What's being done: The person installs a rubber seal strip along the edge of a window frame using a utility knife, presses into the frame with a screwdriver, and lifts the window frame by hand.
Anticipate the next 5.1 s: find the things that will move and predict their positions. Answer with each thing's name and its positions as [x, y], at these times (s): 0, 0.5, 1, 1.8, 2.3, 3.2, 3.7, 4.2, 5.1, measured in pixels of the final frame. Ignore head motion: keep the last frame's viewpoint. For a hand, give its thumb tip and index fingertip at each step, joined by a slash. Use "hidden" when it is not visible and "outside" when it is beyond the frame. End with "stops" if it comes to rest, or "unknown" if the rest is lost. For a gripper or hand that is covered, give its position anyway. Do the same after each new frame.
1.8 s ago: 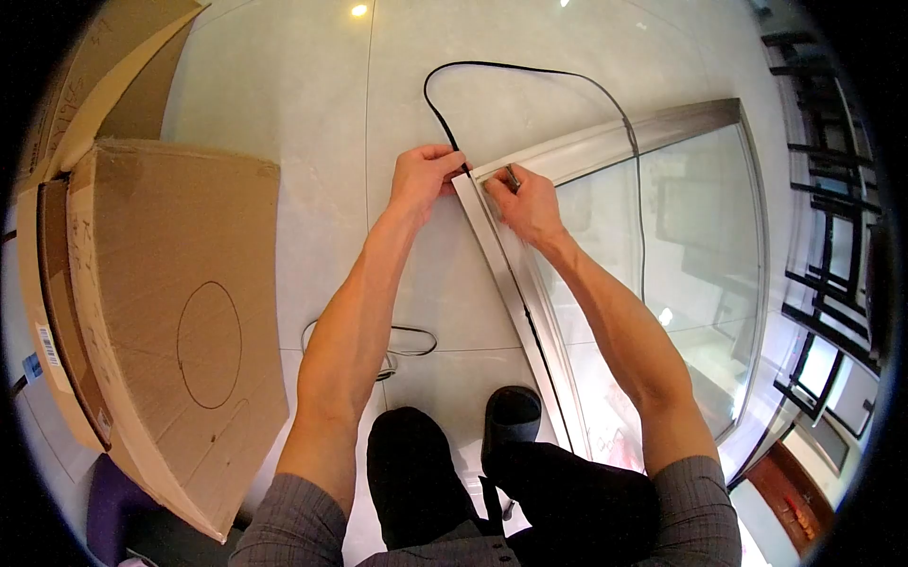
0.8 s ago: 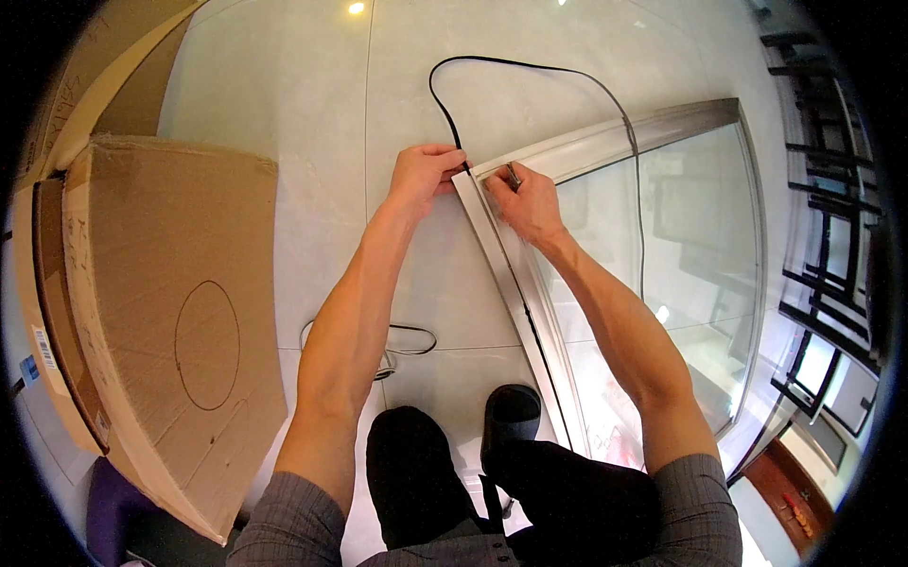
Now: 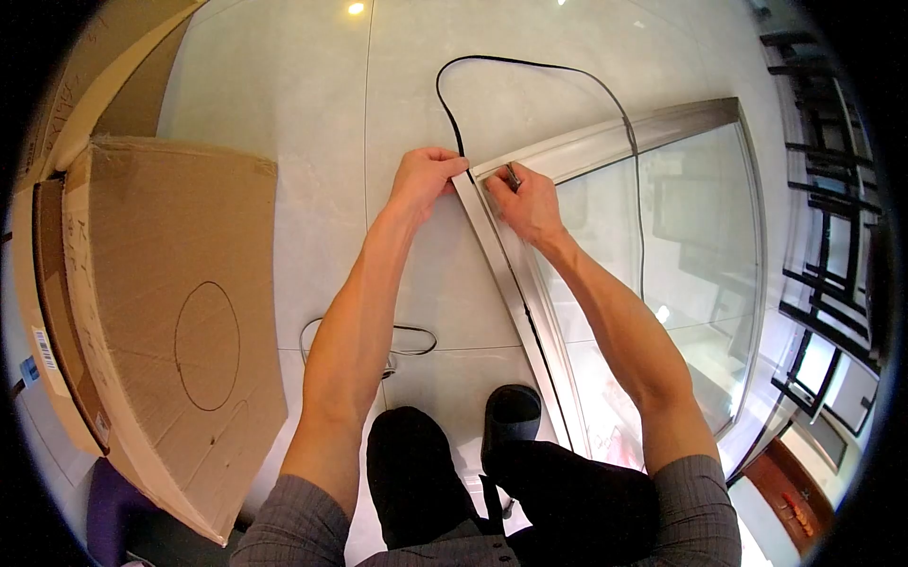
long black rubber seal strip: [550, 67] [553, 69] [557, 73] [562, 75] [564, 82] [567, 75] [569, 82] stops
silver utility knife: [512, 177] [512, 177] [513, 177] [514, 176] [515, 176] [516, 177] [516, 177] [552, 276] [516, 252]

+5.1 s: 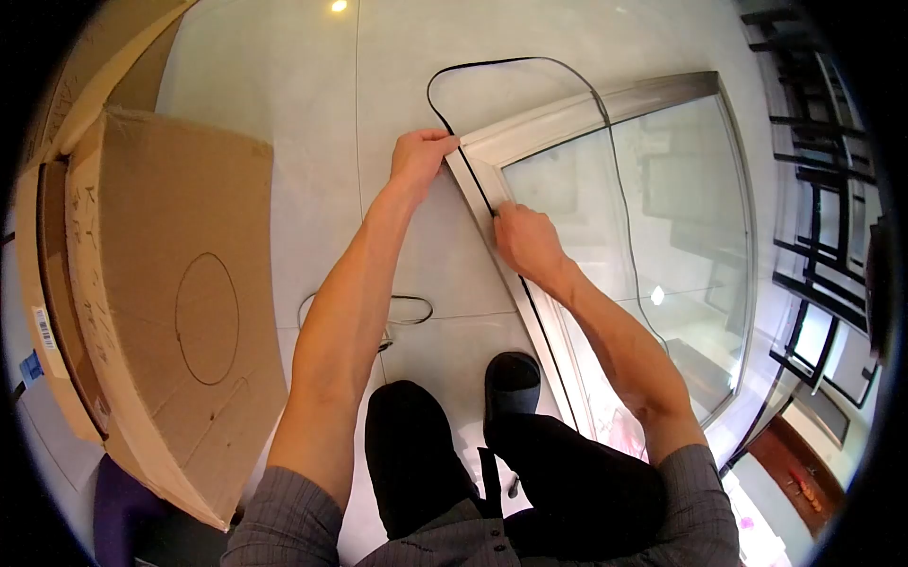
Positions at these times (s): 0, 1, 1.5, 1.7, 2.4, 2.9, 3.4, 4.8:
long black rubber seal strip: [546, 58] [554, 72] [566, 79] [568, 80] [571, 82] [572, 84] [582, 91] [580, 95]
silver utility knife: [499, 217] [523, 268] [539, 323] [532, 330] stops
left hand: [458, 141]/[453, 140] [454, 133]/[454, 138] [455, 140]/[453, 141] [458, 153]/[453, 142] [468, 170]/[455, 144] [465, 167]/[452, 144] [482, 186]/[455, 143] [500, 213]/[444, 151]
right hand: [501, 225]/[507, 226] [527, 275]/[534, 279] [537, 327]/[544, 331] [530, 335]/[538, 338] stops

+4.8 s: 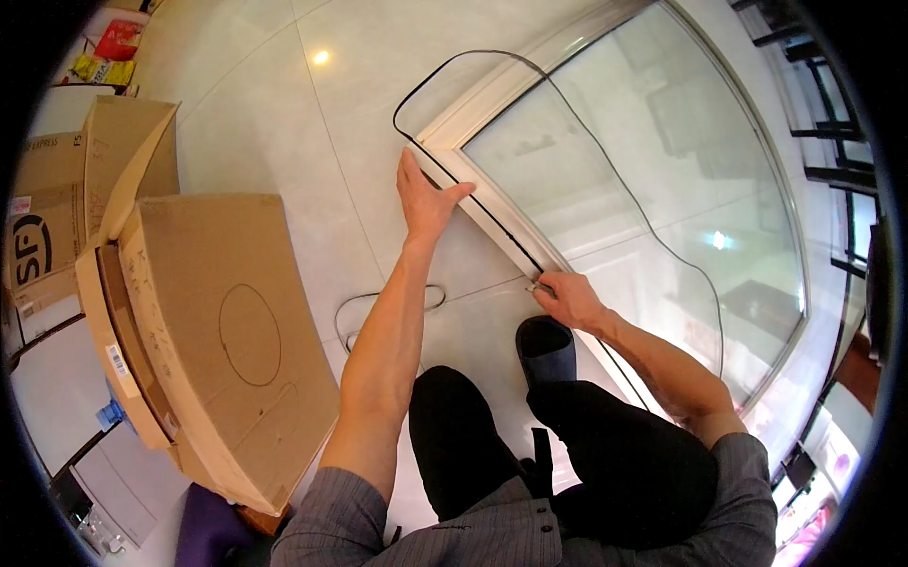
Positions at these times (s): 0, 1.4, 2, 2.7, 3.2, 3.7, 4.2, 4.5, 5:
silver utility knife: [543, 288] [543, 287] [544, 288] [543, 287] [542, 285] [542, 286] [541, 285] [543, 287] [564, 243]
left hand: [471, 185]/[404, 150] [507, 235]/[451, 190] [496, 238]/[450, 192] stops
right hand: [537, 290]/[546, 292] [538, 292]/[546, 289] [538, 291]/[546, 290] [538, 290]/[545, 289] [537, 289]/[546, 291] [537, 290]/[546, 290] [536, 290]/[545, 291] [537, 290]/[547, 293] [546, 219]/[535, 219]

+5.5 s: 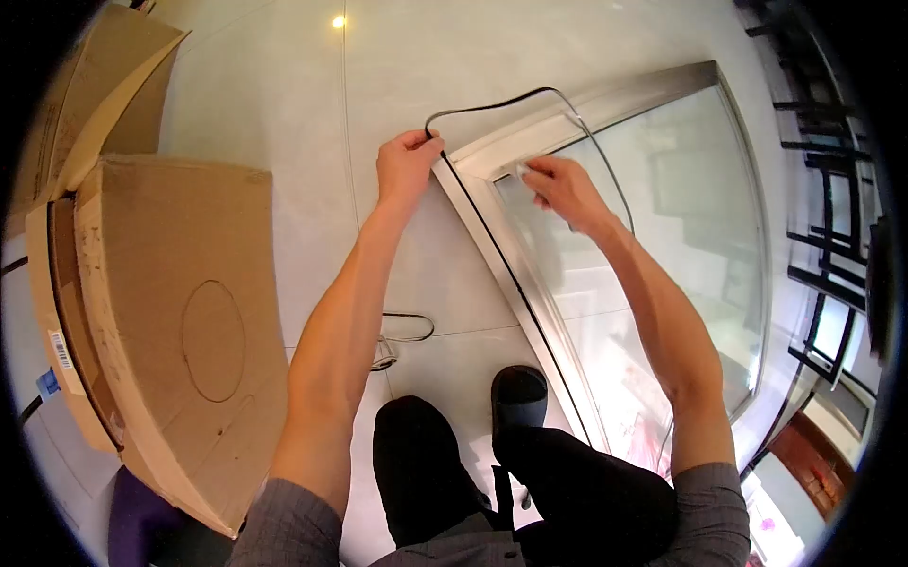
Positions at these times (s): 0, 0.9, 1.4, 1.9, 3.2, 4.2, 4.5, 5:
long black rubber seal strip: [550, 89] [546, 99] [550, 99] [536, 70] [581, 143] [657, 553] [650, 544] [650, 544]
silver utility knife: [536, 184] [455, 151] [455, 151] [450, 152] [533, 330] hidden hidden [600, 429]
left hand: [441, 141]/[438, 141] [435, 147]/[431, 152] [436, 146]/[433, 149] [445, 136]/[437, 140] [454, 169]/[444, 169] [370, 418]/[367, 429] [375, 456]/[367, 458] [381, 458]/[366, 463]
right hand: [525, 175]/[525, 180] [458, 151]/[458, 148] [455, 152]/[455, 146] [454, 153]/[456, 153] [539, 351]/[544, 327] [622, 479]/[624, 475] [602, 470]/[604, 466] [588, 447]/[589, 441]

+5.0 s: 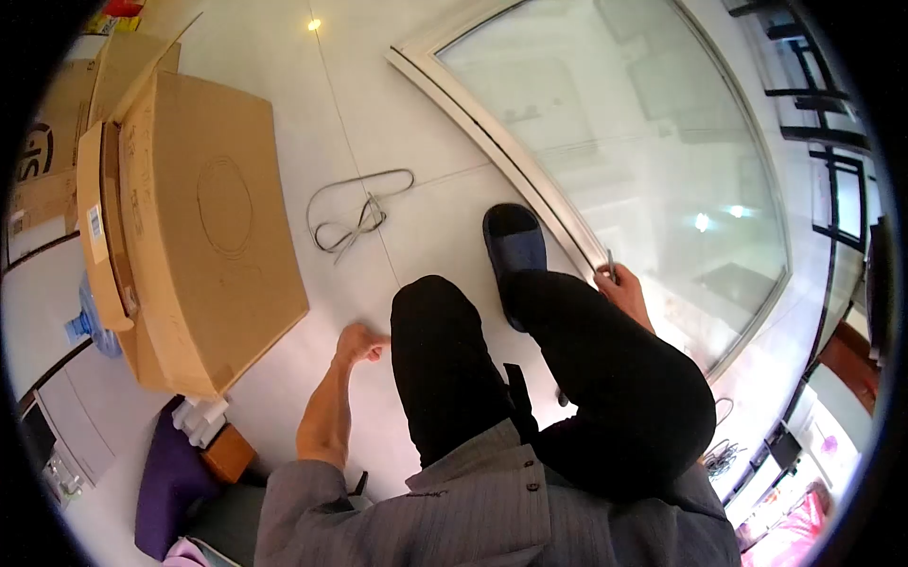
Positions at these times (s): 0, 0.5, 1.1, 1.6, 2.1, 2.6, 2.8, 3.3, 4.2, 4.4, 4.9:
silver utility knife: [611, 268] [465, 233] [405, 252] stops
black-handled screwdriver: [562, 395] [562, 395] [562, 395] [562, 395] [562, 395] [563, 374] [568, 371] [615, 331] [646, 375] [659, 397] [663, 399]
left hand: [390, 342]/[376, 351] [396, 374]/[387, 379] [399, 372]/[387, 381] [402, 371]/[389, 379] [399, 361]/[381, 360] [510, 261]/[515, 250] [506, 249]/[507, 248] [492, 250]/[495, 247] [475, 230]/[476, 228] [517, 234]/[515, 236] [682, 332]/[681, 330]
right hand: [597, 276]/[599, 274] [452, 248]/[467, 226] [562, 352]/[548, 354] [627, 480]/[617, 489] [643, 475]/[637, 476] [552, 386]/[562, 380] [561, 385]/[566, 381] [612, 336]/[622, 318] [636, 380]/[652, 369] [647, 402]/[663, 392] [646, 406]/[662, 400]

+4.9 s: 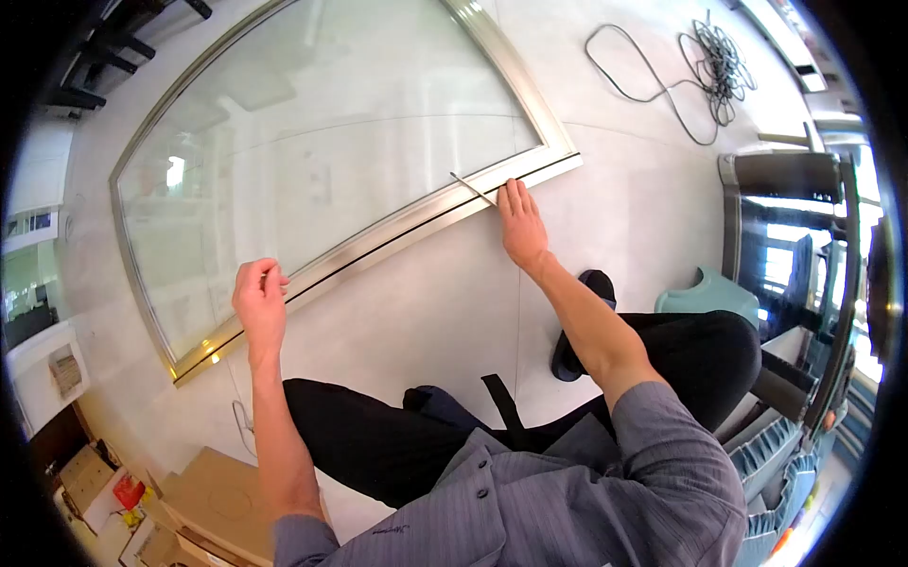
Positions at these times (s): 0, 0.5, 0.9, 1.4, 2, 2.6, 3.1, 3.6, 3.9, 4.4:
black-handled screwdriver: [487, 198] [396, 254] [283, 194] [183, 247] [201, 358] [209, 340] [210, 336] [196, 347] stops
left hand: [271, 267]/[272, 265] [256, 294]/[258, 291] [259, 385]/[261, 382] [237, 436]/[238, 433] [223, 435]/[225, 432] [207, 374]/[207, 371] [204, 378]/[203, 376] [201, 368]/[201, 363] [202, 362]/[200, 356] [203, 361]/[201, 354]
right hand: [509, 217]/[505, 188] [415, 276]/[407, 262] [278, 222]/[266, 207] [165, 264]/[166, 259] [183, 362]/[188, 359] [188, 349]/[192, 345] [190, 344]/[191, 344] [177, 356]/[175, 361] [179, 360]/[175, 365] [179, 363]/[175, 369]

